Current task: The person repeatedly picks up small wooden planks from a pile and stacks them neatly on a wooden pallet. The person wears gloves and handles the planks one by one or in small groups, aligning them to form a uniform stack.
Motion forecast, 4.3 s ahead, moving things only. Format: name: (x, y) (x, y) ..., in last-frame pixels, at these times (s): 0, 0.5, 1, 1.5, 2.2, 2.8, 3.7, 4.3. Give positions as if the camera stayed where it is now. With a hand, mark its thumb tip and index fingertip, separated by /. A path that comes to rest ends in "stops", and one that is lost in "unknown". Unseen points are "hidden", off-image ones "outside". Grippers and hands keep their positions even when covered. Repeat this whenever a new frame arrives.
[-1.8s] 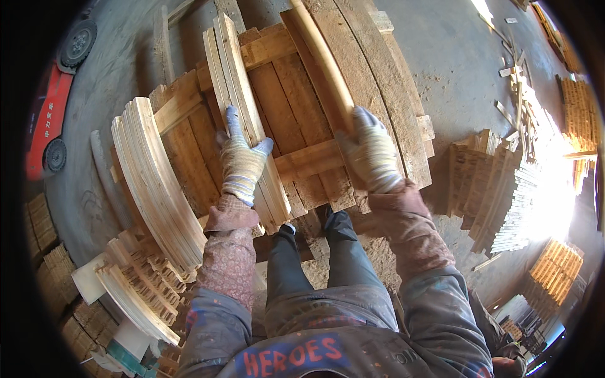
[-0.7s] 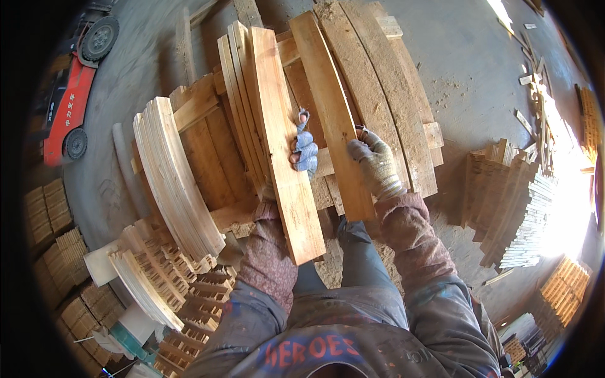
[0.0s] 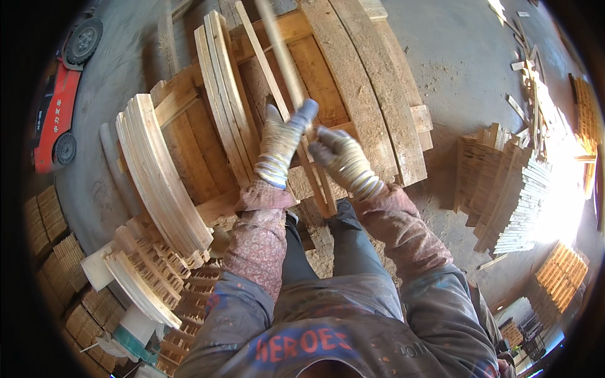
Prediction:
small bundle of wooden planks: (227, 102) (227, 102) (227, 102) (227, 102) (227, 102) (227, 102) (230, 114) (189, 155)
wooden plank: (295, 94) (284, 110) (286, 108) (290, 108) (284, 105) (287, 104) (293, 99) hidden
dusty wooden plank: (357, 90) (349, 75) (356, 81) (330, 93) (294, 100) (295, 102) (294, 97) hidden
dusty wooden plank: (388, 87) (388, 87) (388, 87) (388, 87) (327, 80) (308, 93) (277, 96) hidden
dusty wooden plank: hidden hidden hidden (395, 83) (395, 83) (417, 69) (318, 89) hidden
left hand: (310, 110)/(277, 107) (298, 116)/(274, 111) (302, 117)/(271, 113) (309, 109)/(273, 109) (312, 107)/(267, 103) (318, 114)/(269, 99) (258, 119)/(221, 118) (211, 156)/(199, 157)
right hand: (314, 146)/(316, 131) (356, 111)/(367, 84) (364, 97)/(360, 84) (323, 115)/(320, 106) (319, 111)/(320, 92) (403, 62)/(408, 52) (286, 117)/(324, 60) (213, 160)/(224, 126)

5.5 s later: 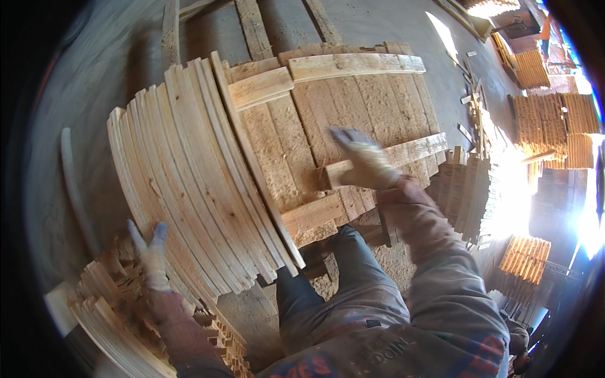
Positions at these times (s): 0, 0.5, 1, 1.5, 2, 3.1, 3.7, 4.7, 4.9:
large bundle of wooden planks: (194, 180) (205, 165) (205, 172) (205, 181) (221, 162) (223, 176) (215, 178) (235, 166) (223, 186)
wooden spacer slat: (386, 161) (371, 117) (330, 77) (287, 147) (264, 153) (262, 152) hidden hidden hidden
wooden spacer slat: (357, 65) (357, 65) (327, 93) (280, 152) (254, 158) (252, 157) hidden hidden hidden
left hand: (162, 219)/(139, 214) (272, 176)/(231, 149) (262, 181)/(236, 160) (266, 174)/(240, 156) (292, 182)/(261, 151) (290, 184)/(258, 156) (236, 190)/(197, 177) (183, 211)/(181, 194) (166, 239)/(161, 210)
right hand: (351, 177)/(342, 135) (398, 122)/(394, 91) (382, 95)/(375, 61) (298, 138)/(295, 114) (361, 116)/(366, 107) (419, 119)/(420, 115) (299, 140)/(308, 125) (282, 152)/(282, 147) (260, 166)/(260, 161)

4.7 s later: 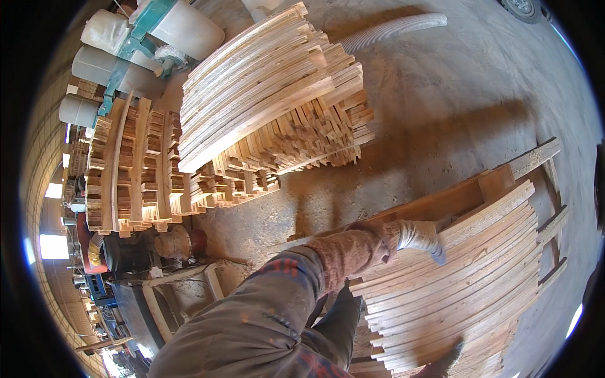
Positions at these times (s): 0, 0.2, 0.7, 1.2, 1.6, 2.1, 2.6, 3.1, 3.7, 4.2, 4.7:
large bundle of wooden planks: (458, 288) (450, 287) (280, 106) (230, 92) (224, 86) stops
reddish wooden spacer slat: (420, 367) (420, 367) (420, 367) (420, 367) (420, 367) (403, 311) (480, 294) (465, 280) (451, 336) (451, 329) (448, 337)
pale wooden spacer slat: (495, 253) (495, 253) (495, 253) (495, 253) (495, 253) (479, 222) (493, 303) (441, 256) (449, 344) (449, 336) (441, 331)
bunch of wooden planks: hidden hidden hidden hidden hidden hidden hidden (471, 288) (457, 339) (456, 338) (450, 350)
few wooden planks: hidden hidden hidden hidden hidden (454, 201) (454, 201) (454, 201) (438, 211) (440, 225) (447, 281)
left hand: (447, 264)/(447, 238) (437, 262)/(445, 226) (209, 141)/(220, 123) (188, 108)/(192, 111) (210, 102)/(209, 82) (372, 302)/(415, 300) (433, 295)/(457, 266) (474, 290)/(468, 272) (455, 209)/(450, 202) (453, 215)/(450, 210) (456, 286)/(464, 258)
right hand: (460, 324)/(460, 317) (456, 312)/(456, 305) (411, 135)/(397, 124) (254, 64)/(274, 63) (329, 152)/(360, 138) (486, 285)/(521, 277) (508, 330)/(513, 323) (451, 295)/(463, 293) (434, 335)/(444, 352) (439, 331)/(448, 350) (440, 347)/(445, 352)

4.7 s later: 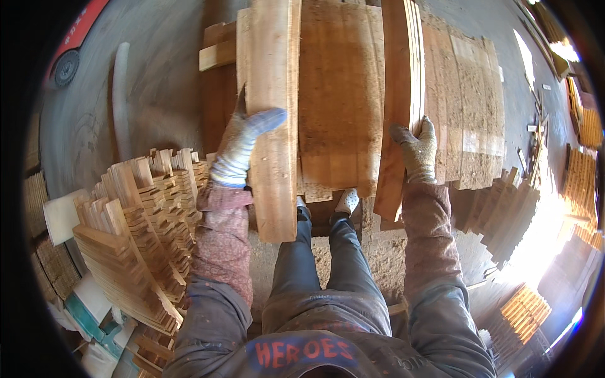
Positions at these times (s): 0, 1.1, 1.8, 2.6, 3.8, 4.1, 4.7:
bunch of wooden planks: (405, 112) (420, 113) stops
few wooden planks: (272, 118) (366, 116) (376, 115) (340, 110) (270, 123) (247, 132) (294, 111)
sawdust-covered wooden plank: hidden (266, 101) (266, 101) (266, 101) (285, 117) (289, 120) (304, 107)
left hand: (271, 111)/(259, 92) (352, 111)/(351, 108) (375, 149)/(360, 133) (332, 149)/(329, 131) (283, 128)/(280, 117) (250, 145)/(254, 141) (270, 105)/(262, 107)
right hand: (395, 125)/(412, 117) (376, 199)/(375, 168) (527, 158)/(522, 148) (359, 161)/(348, 159) (288, 181)/(287, 153) (309, 182)/(296, 170) (309, 189)/(315, 152)

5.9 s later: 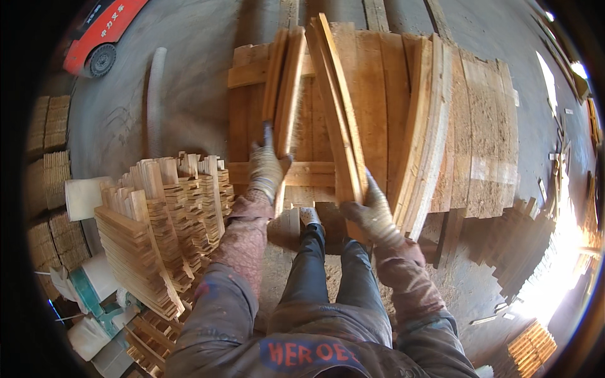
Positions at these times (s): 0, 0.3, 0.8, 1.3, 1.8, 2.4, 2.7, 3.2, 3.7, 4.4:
bunch of wooden planks: (423, 137) (423, 137) (423, 137) (423, 137) (423, 137) (416, 136) (309, 116) (286, 120) (290, 119) (302, 119)
few wooden planks: (338, 123) (289, 123) (281, 126) hidden hidden hidden hidden hidden hidden hidden
sawdust-covered wooden plank: (347, 121) (295, 123) (294, 124) hidden hidden hidden hidden hidden hidden hidden
bunch of wooden planks: (282, 113) (273, 126) (272, 129) (256, 139) (259, 123) (253, 117) (252, 119) (251, 124) (249, 124) (236, 127)
left hand: (279, 158)/(256, 123) (280, 149)/(257, 131) (259, 129)/(264, 122) (246, 140)/(244, 126) (260, 129)/(238, 121) (267, 140)/(240, 105) (269, 139)/(240, 110) (273, 157)/(242, 114) (270, 159)/(239, 114) (303, 170)/(280, 130)
right hand: (342, 204)/(356, 165) (278, 182)/(308, 150) (262, 136)/(276, 122) (264, 133)/(254, 133) (252, 140)/(277, 121) (399, 146)/(432, 126) (295, 134)/(341, 101) (274, 136)/(301, 118) (269, 139)/(295, 117) (285, 138)/(299, 120)

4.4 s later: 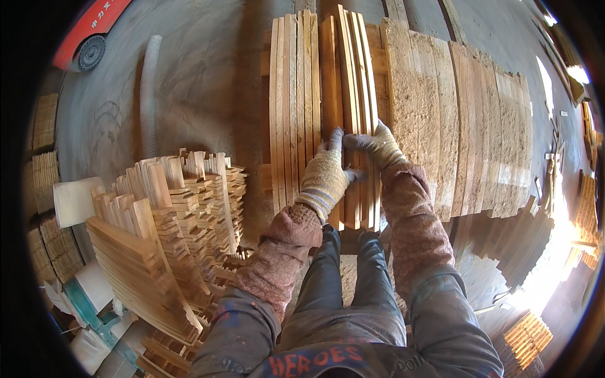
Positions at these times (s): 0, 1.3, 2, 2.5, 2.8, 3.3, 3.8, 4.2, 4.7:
bunch of wooden planks: (357, 118) (321, 119) (321, 119) (321, 119) (321, 119) (321, 119) (319, 116) (355, 118) (355, 118)
bunch of wooden planks: (295, 113) (295, 113) (295, 113) (295, 113) (295, 113) (295, 113) (288, 115) (323, 112) (323, 112)
thin wooden plank: (331, 118) (293, 116) hidden hidden hidden hidden hidden hidden hidden
few dusty wooden planks: (402, 109) (402, 109) (394, 115) (428, 123) (391, 102) (374, 119) (347, 121) (379, 121) (379, 121)
dusty wooden plank: hidden hidden (438, 127) (438, 127) (440, 107) (400, 122) (371, 122) (394, 119) (394, 119)
reddish wooden plank: hidden hidden (456, 125) (456, 125) (456, 125) (456, 125) (456, 125) (474, 123) (591, 166)
left hand: (362, 176)/(332, 129) (286, 166)/(270, 132) (408, 133)/(392, 128) (424, 139)/(406, 125) (395, 147)/(356, 118) (389, 147)/(352, 123) (282, 134)/(271, 130) (397, 145)/(393, 126) (463, 146)/(444, 137)
right hand: (344, 139)/(351, 118) (333, 148)/(358, 126) (588, 213)/(585, 207) (458, 178)/(467, 156) (429, 141)/(441, 114) (399, 128)/(412, 109) (358, 125)/(377, 108) (467, 136)/(472, 132) (574, 177)/(572, 174)

